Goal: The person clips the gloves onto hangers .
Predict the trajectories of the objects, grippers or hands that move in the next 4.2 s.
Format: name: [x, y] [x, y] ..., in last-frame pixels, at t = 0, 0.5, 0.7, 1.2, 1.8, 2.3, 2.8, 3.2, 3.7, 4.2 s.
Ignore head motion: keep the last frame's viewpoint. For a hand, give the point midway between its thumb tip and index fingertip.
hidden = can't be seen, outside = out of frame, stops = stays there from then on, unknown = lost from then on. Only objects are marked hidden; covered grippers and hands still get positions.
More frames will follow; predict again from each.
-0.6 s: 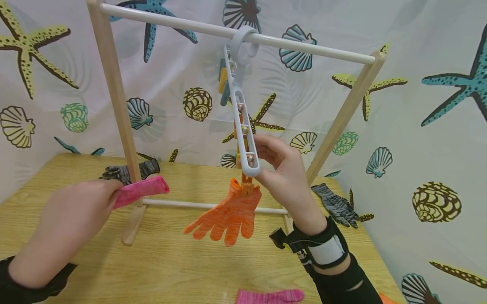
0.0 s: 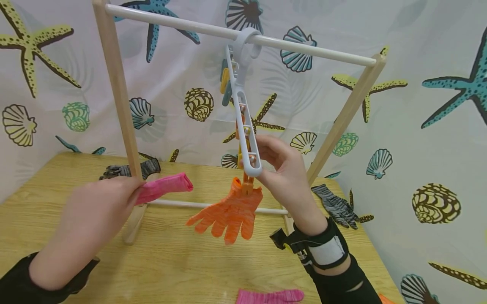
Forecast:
pink knit glove: [161, 187] [169, 186] [173, 185] [181, 180] [191, 171] [200, 172] [207, 173] [209, 173] [210, 175] [214, 175]
left hand: [150, 189] [159, 186] [162, 185] [168, 182] [177, 173] [189, 173] [195, 173] [197, 174] [199, 176] [200, 178]
right hand: [247, 153] [246, 153] [246, 152] [245, 152] [245, 152] [244, 151] [245, 150] [246, 147] [247, 142] [248, 139]

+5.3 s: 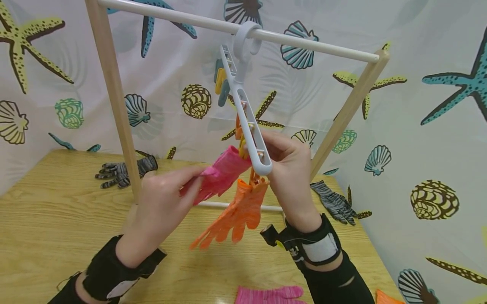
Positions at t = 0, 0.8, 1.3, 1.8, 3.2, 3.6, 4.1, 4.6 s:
left hand: [210, 173] [213, 184] [215, 186] [214, 187] [211, 188] stops
right hand: [248, 139] [250, 144] [248, 147] [247, 148] [259, 143] [261, 134] [255, 130] [250, 130]

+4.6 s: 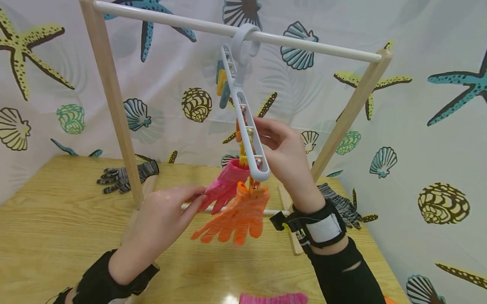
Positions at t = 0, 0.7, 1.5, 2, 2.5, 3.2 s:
left hand: [211, 195] [210, 198] [206, 200] [185, 197] [150, 193] [128, 188]

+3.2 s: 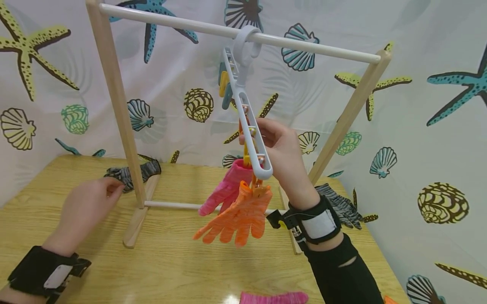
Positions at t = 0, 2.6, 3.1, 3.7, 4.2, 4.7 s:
black and gray knit glove: [128, 175] hidden hidden [124, 179] [113, 181] [119, 182]

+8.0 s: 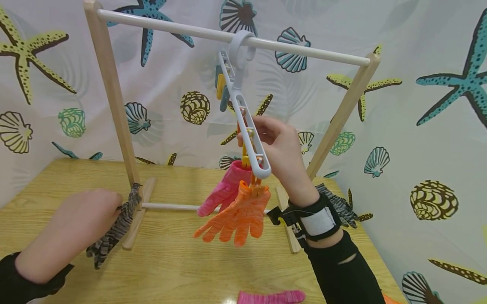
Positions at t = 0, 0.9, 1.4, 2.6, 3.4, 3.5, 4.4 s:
black and gray knit glove: [119, 225] [143, 199] [150, 191] [182, 176] [203, 177] [204, 176] [211, 171]
left hand: [127, 211] [143, 191] [148, 184] [179, 171] [195, 173] [196, 172] [200, 166]

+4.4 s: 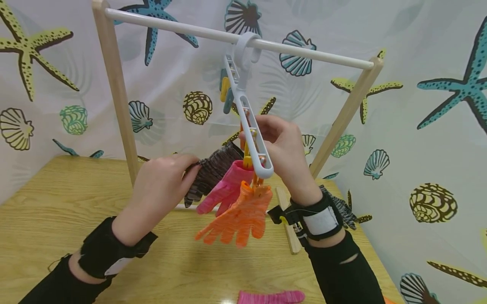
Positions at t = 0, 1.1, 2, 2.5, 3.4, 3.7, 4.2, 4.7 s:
black and gray knit glove: [214, 171] [217, 170] [219, 165] [221, 164] [223, 166] [221, 166] stops
left hand: [203, 165] [204, 167] [202, 160] [208, 162] [211, 169] [211, 169] [210, 171] [209, 175]
right hand: [243, 133] [247, 124] [247, 121] [246, 123] [247, 132] [245, 133] [251, 135] [253, 138]

